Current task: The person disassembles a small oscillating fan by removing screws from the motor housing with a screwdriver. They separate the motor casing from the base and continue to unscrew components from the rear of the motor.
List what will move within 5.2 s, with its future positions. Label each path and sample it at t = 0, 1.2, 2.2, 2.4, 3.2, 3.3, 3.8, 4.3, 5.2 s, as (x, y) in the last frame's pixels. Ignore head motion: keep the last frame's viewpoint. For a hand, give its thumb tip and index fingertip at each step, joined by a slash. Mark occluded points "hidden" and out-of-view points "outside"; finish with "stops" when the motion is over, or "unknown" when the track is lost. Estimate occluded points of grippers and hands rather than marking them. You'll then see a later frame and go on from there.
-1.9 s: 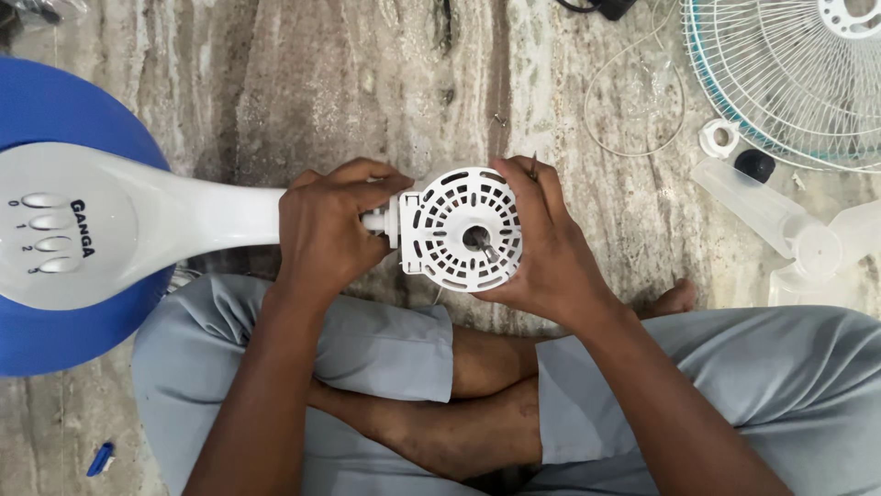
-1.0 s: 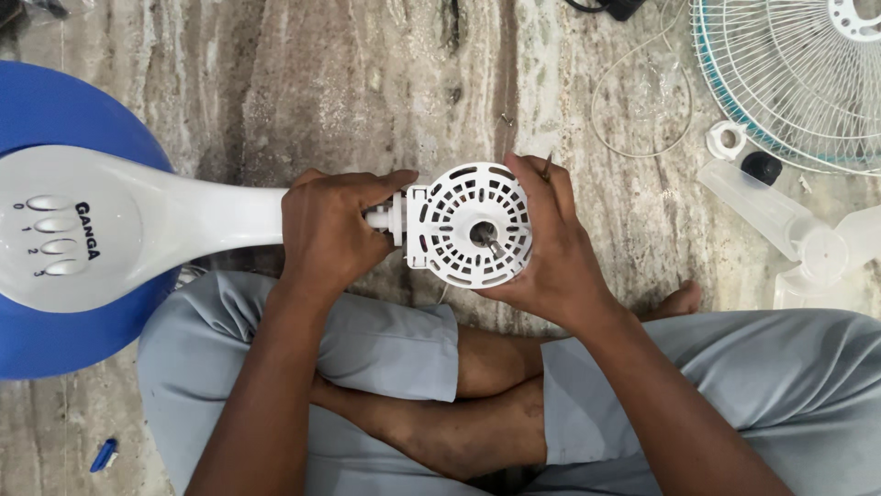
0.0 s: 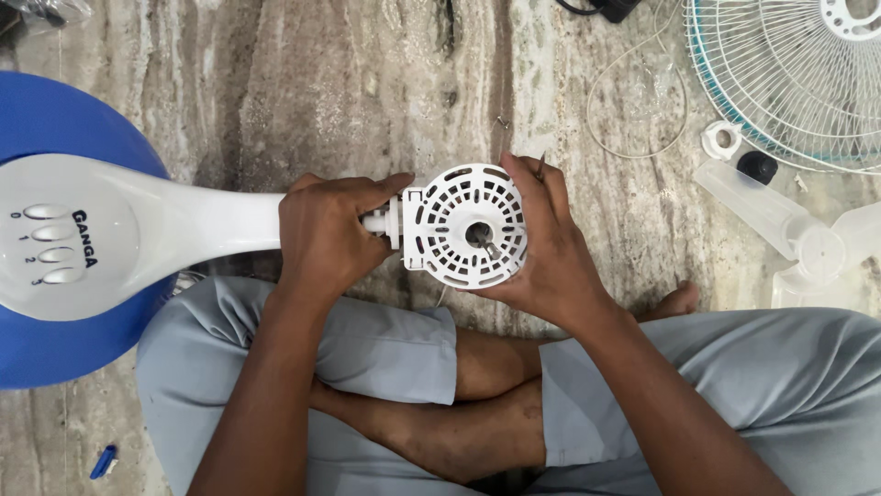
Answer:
left hand: (396, 222)/(409, 179) (406, 223)/(409, 181) (406, 218)/(397, 158) (410, 228)/(411, 164) (410, 235)/(416, 175) (408, 235)/(414, 170) (385, 236)/(399, 149) (392, 227)/(397, 132) (375, 222)/(400, 153)
right hand: (460, 285)/(510, 155) (459, 290)/(510, 158) (463, 277)/(515, 156) (465, 279)/(510, 158) (468, 281)/(509, 154) (465, 277)/(511, 151) (469, 278)/(512, 149) (474, 274)/(504, 153) (473, 271)/(512, 153)

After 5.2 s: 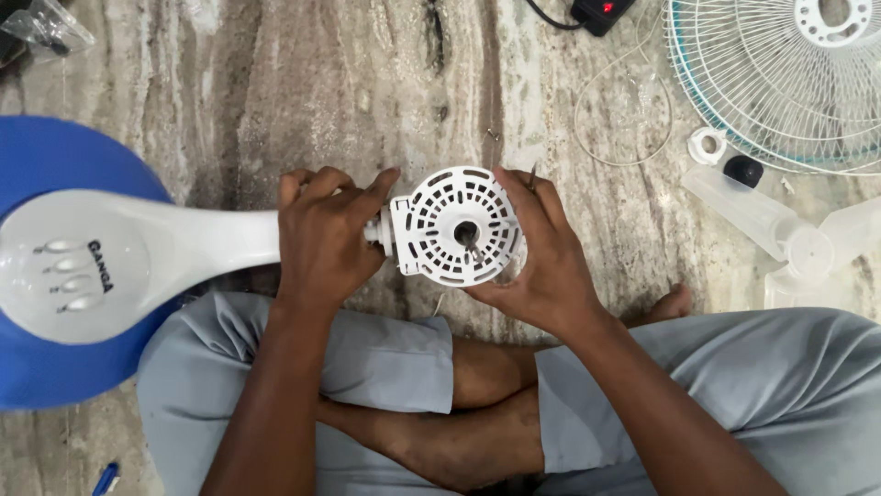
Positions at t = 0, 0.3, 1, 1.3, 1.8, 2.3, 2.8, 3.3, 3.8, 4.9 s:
left hand: (372, 237)/(394, 171) (377, 226)/(400, 133) (400, 235)/(397, 129) (399, 241)/(422, 162) (391, 224)/(406, 151) (409, 240)/(425, 181) (402, 244)/(424, 191) (391, 251)/(427, 192) (396, 247)/(432, 194) (400, 248)/(434, 193)
right hand: (467, 283)/(500, 168) (465, 284)/(502, 167) (466, 279)/(498, 157) (458, 286)/(500, 158) (460, 289)/(500, 165) (460, 290)/(500, 164) (460, 296)/(498, 165) (473, 299)/(502, 168) (472, 297)/(499, 166) (466, 309)/(502, 164)

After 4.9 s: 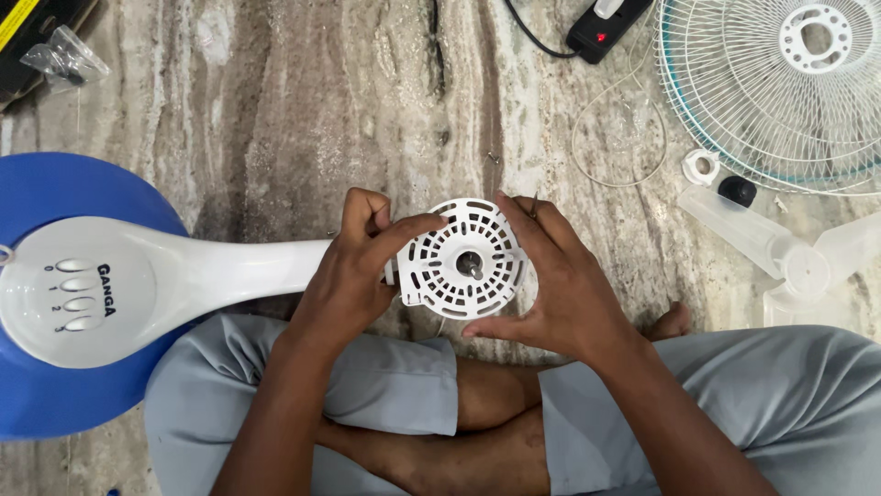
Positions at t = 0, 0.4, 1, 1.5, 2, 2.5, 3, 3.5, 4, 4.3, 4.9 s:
yellow-handled screwdriver: (534, 205) (534, 206) (623, 188) (552, 216) (533, 215) (536, 212) (563, 190) (514, 231) (501, 240) stops
right hand: (470, 339)/(502, 196) (466, 343)/(502, 196) (619, 202)/(628, 153) (537, 206)/(553, 201) (528, 210)/(531, 201) (530, 209)/(536, 200) (529, 168)/(558, 164) (471, 232)/(498, 219) (483, 240)/(485, 232) stops

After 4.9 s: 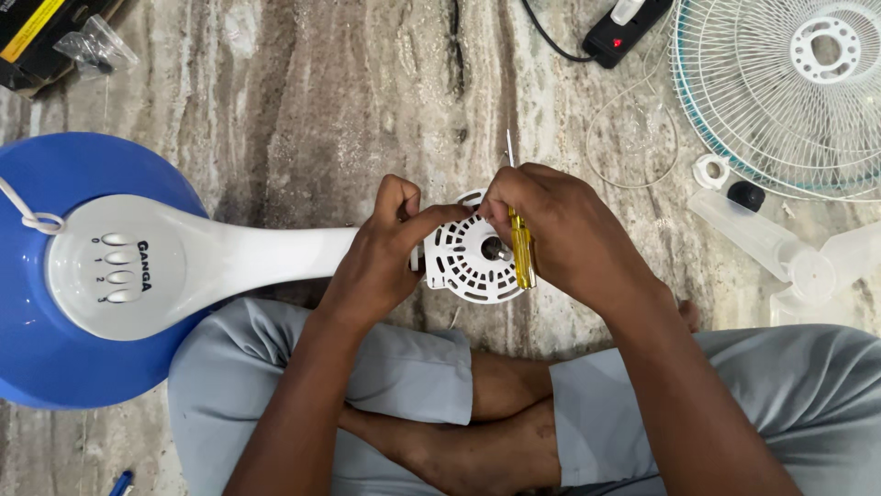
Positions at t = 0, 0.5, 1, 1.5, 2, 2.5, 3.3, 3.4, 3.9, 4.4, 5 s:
left hand: (430, 259)/(464, 211) (433, 264)/(453, 187) stops

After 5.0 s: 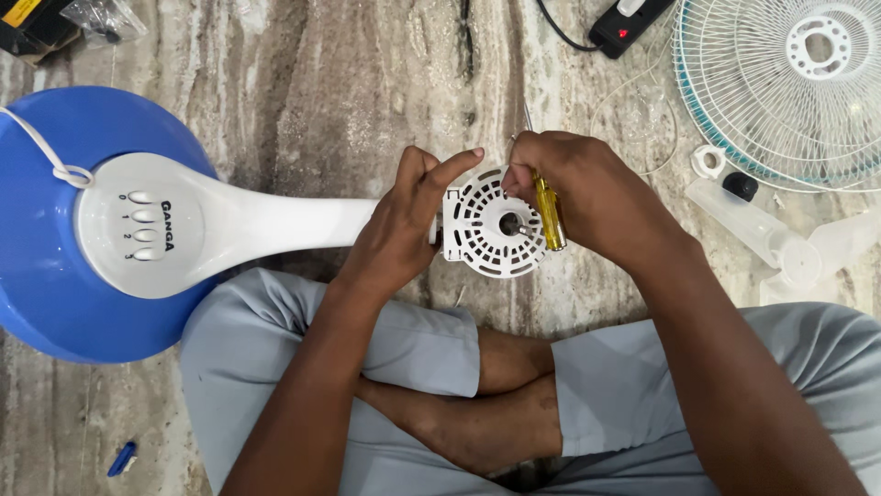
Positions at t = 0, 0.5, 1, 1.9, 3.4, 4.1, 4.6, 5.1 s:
right hand: (519, 187)/(530, 179) (504, 191)/(525, 189) (521, 195)/(521, 186) (515, 197)/(522, 189) (510, 195)/(519, 184) (510, 196)/(522, 184) (501, 202)/(521, 189) (508, 198)/(521, 185)

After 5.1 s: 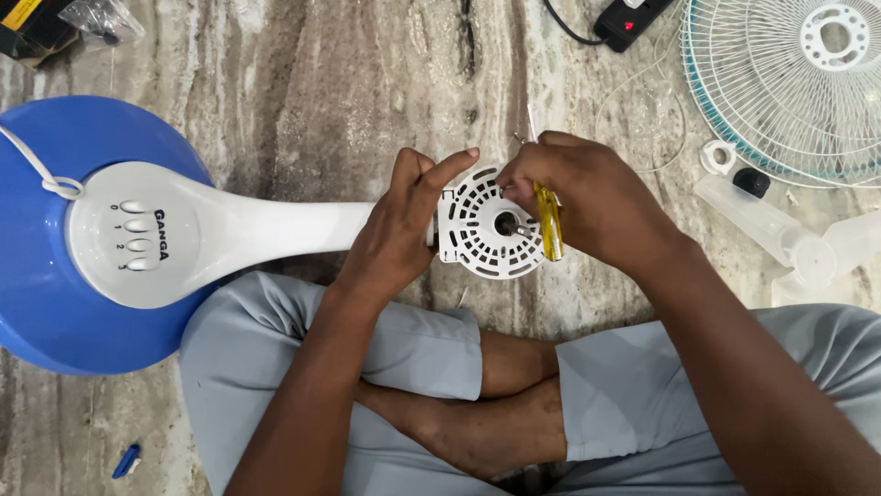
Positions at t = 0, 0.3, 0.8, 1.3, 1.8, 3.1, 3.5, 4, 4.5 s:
yellow-handled screwdriver: (545, 201) (540, 203) (547, 199) (549, 206) (545, 210) (545, 205) (555, 192) (545, 205) (579, 169)
small metal screw: (500, 189) (500, 190) (501, 191) (501, 193) hidden hidden (498, 192) (503, 182) (508, 172)
right hand: (508, 199)/(521, 186) (504, 199)/(520, 193) (518, 187)/(520, 176) (518, 197)/(517, 187) (529, 218)/(531, 207) (504, 200)/(530, 194) (506, 195)/(543, 185) (502, 204)/(534, 196) (524, 175)/(560, 160)

